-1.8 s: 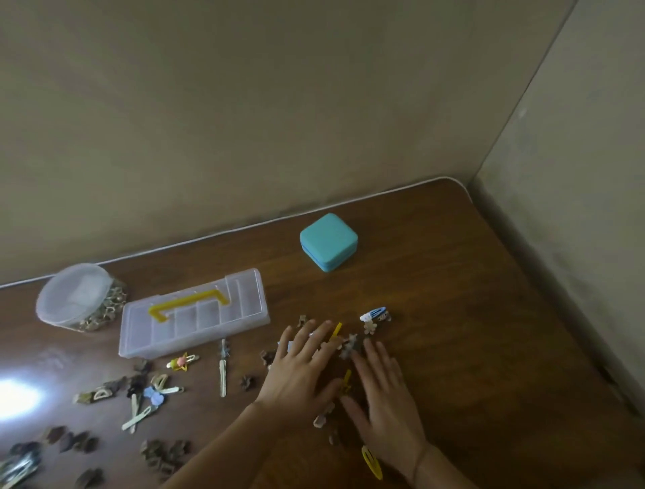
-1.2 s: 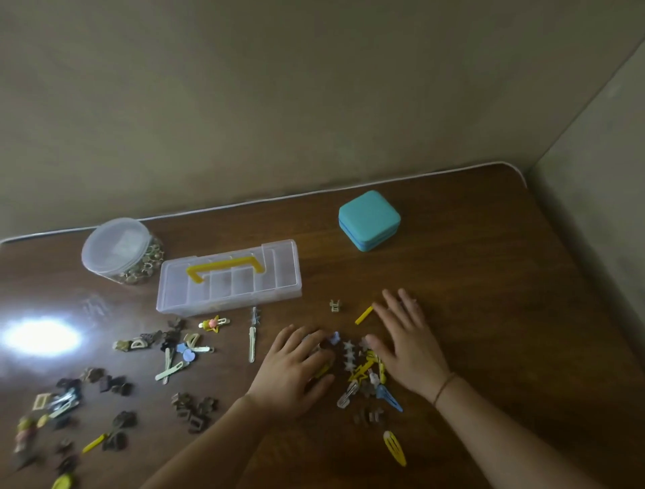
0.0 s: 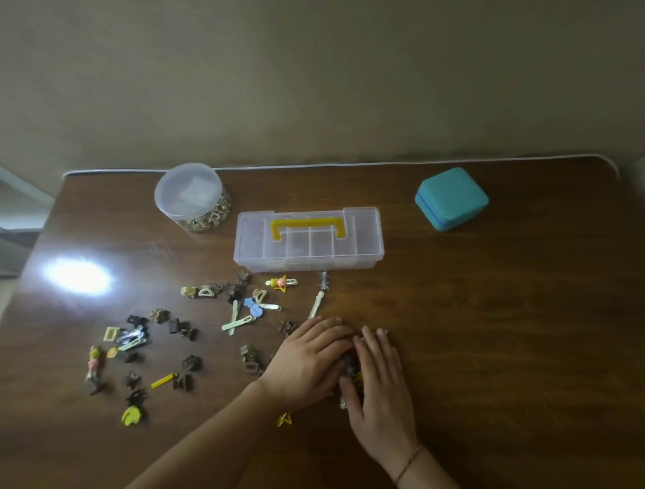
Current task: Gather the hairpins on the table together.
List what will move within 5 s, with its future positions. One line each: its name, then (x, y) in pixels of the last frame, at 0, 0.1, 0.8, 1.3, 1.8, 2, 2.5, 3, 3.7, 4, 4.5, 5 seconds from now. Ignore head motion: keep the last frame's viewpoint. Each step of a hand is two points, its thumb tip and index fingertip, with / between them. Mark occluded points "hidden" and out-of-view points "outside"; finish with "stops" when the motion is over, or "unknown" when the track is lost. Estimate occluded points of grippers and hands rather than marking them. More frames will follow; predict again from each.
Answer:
pile of assorted hair clips: (348, 373) (331, 375) (240, 340) (225, 335) (266, 346) (249, 372) (265, 375) (283, 376) (291, 393) (294, 388) (294, 385) (294, 402)
hair clip with pink and yellow beads: (281, 283) (281, 283) (281, 283) (281, 283) (281, 283) (281, 283) (281, 283) (281, 283) (281, 283) (281, 283) (281, 283) (272, 326)
left hand: (344, 356)/(354, 341) (327, 362)/(337, 348) (112, 358)/(97, 328) (164, 369)/(146, 333) (252, 402)/(229, 351) (161, 325)/(138, 300) (230, 340)/(229, 303) (267, 343)/(263, 298) (281, 333)/(282, 292) (242, 366)/(248, 319) (269, 408)/(256, 354) (236, 338)/(235, 303)
right hand: (343, 372)/(355, 336) (323, 379)/(337, 342) (138, 357)/(144, 316) (151, 356)/(143, 321) (236, 385)/(226, 349) (198, 329)/(195, 298) (238, 367)/(234, 331) (257, 350)/(263, 305) (287, 361)/(290, 320) (326, 368)/(331, 326) (293, 389)/(311, 348) (257, 353)/(259, 306)

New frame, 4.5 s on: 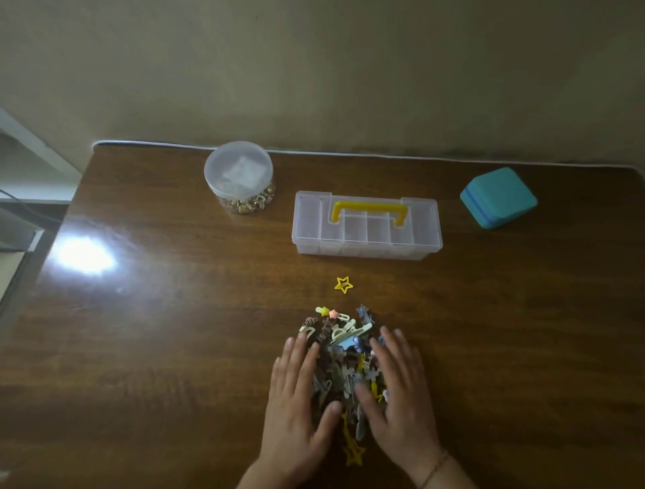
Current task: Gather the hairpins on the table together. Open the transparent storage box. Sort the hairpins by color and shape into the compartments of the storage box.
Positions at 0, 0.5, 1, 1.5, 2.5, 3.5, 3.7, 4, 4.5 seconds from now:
clear storage box with yellow handle: (367, 225) (367, 225) (367, 225) (343, 270) (345, 269) (343, 268) (341, 268) (328, 273) (339, 280)
pile of assorted hair clips: (346, 373) (348, 390) stops
hair clip with pink and yellow beads: (332, 315) (322, 313) (339, 328) stops
left hand: (337, 394)/(315, 341) (303, 322)/(292, 288) (314, 253)/(275, 214) (289, 314)/(265, 256) (299, 298)/(279, 240) (297, 297)/(279, 243) (298, 299)/(277, 242) (295, 314)/(273, 254) (296, 319)/(261, 252)
right hand: (358, 376)/(368, 337) (317, 339)/(312, 292) (396, 250)/(412, 211) (385, 296)/(401, 253) (384, 287)/(392, 288) (301, 283)/(317, 288) (318, 281)/(311, 286) (340, 250)/(344, 229) (339, 341)/(326, 336)

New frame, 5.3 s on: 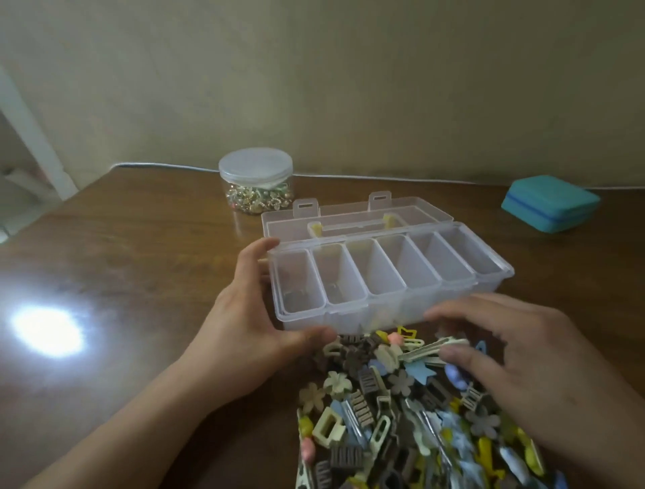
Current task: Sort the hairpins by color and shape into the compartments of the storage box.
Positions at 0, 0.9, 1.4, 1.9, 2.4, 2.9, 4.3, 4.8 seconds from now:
clear storage box with yellow handle: (385, 270) (377, 269) (392, 268) (378, 258) (382, 272) (400, 275) (387, 274) (398, 273)
long cream hair clip: (433, 350) (292, 295) (292, 295) (292, 295) hidden hidden hidden hidden
long cream hair clip: hidden (423, 362) (413, 354) (359, 281) (317, 295) stops
left hand: (334, 345)/(284, 231) (334, 331)/(293, 236) (340, 331)/(296, 234) (341, 332)/(299, 233) (343, 337)/(303, 233) (346, 341)/(310, 236) (346, 333)/(305, 232) (344, 329)/(306, 233)
right hand: (438, 362)/(420, 331) (432, 322)/(431, 330) (411, 343)/(399, 333) (356, 299)/(357, 284) (386, 269)/(384, 280) (429, 355)/(421, 349) (405, 287)/(380, 291) (399, 334)/(376, 321)

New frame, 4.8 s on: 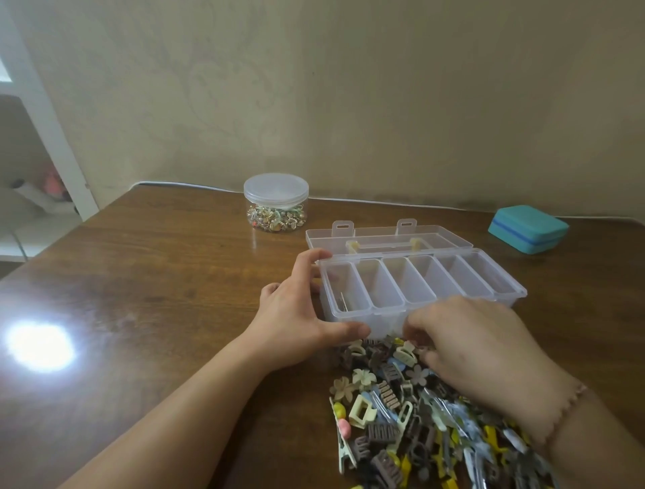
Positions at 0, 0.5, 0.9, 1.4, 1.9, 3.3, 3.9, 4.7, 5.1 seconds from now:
hair clip with pink and yellow beads: (407, 344) (404, 321) hidden hidden hidden hidden hidden hidden hidden
yellow star hair clip: (422, 344) (422, 344) (422, 344) (422, 344) hidden (346, 283) (343, 308) (343, 308) hidden
white decorated hair clip: hidden hidden hidden hidden hidden (443, 412) (443, 412) (423, 349) (349, 297)
right hand: (415, 334)/(394, 323) (404, 329)/(414, 319) (356, 316)/(344, 307) (421, 358)/(406, 335) (402, 345)/(397, 341) (371, 294)/(359, 289) (448, 408)/(445, 386) (408, 356)/(405, 342) (360, 290)/(354, 286)

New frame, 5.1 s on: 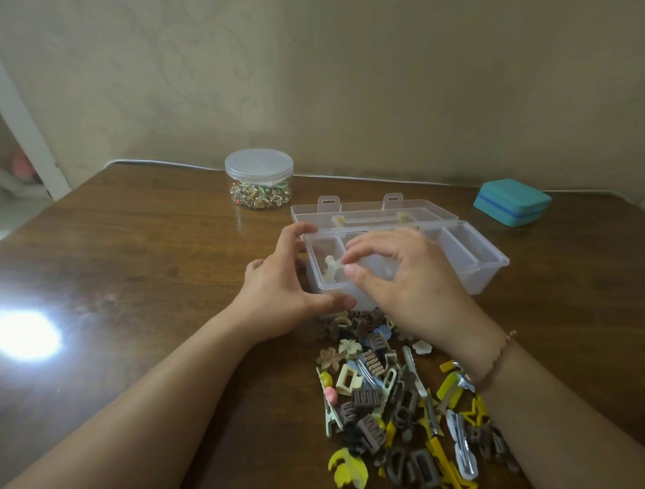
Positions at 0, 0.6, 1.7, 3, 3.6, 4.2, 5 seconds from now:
pale green hair clip: (414, 370) (416, 378) (367, 346) (324, 265) stops
small blue hair clip: (383, 332) (383, 332) hidden (373, 344) (369, 317) (334, 273) (334, 273)
blue flower hair clip: (367, 374) (367, 374) (367, 374) (367, 374) (367, 374) (367, 374) (339, 365)
right hand: (345, 261)/(339, 257) (391, 351)/(394, 342) (363, 342)/(356, 329) (357, 356)/(339, 322) (363, 300)/(356, 297) (359, 342)/(341, 342) (338, 388)/(317, 373)

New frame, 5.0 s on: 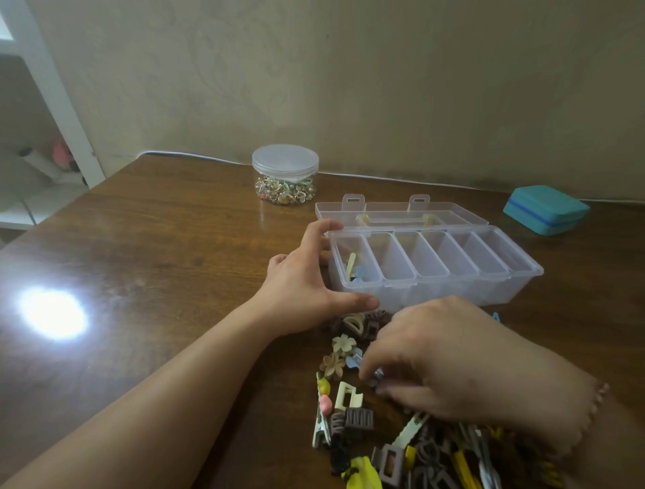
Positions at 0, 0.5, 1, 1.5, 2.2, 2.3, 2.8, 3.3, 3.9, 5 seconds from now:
blue flower hair clip: (363, 365) (358, 385) (371, 370) (372, 330) (351, 268) stops
hair clip with pink and yellow beads: (324, 405) (324, 405) (324, 405) (324, 405) (324, 405) (324, 405) (318, 428) (332, 388) (358, 283) (339, 265)
left hand: (382, 299)/(346, 219) (381, 299)/(344, 219) (379, 298)/(345, 220) (380, 300)/(346, 222) (375, 299)/(346, 223) (377, 298)/(344, 222) (381, 299)/(347, 221) (382, 301)/(348, 221) (378, 303)/(346, 221) (370, 294)/(346, 218)
right hand: (360, 389)/(338, 371) (376, 409)/(343, 372) (367, 370)/(340, 345) (373, 331)/(349, 298) (350, 383)/(321, 375) (347, 402)/(309, 390) (322, 435)/(313, 431) (330, 415)/(328, 389) (379, 289)/(368, 267) (427, 398)/(411, 376)

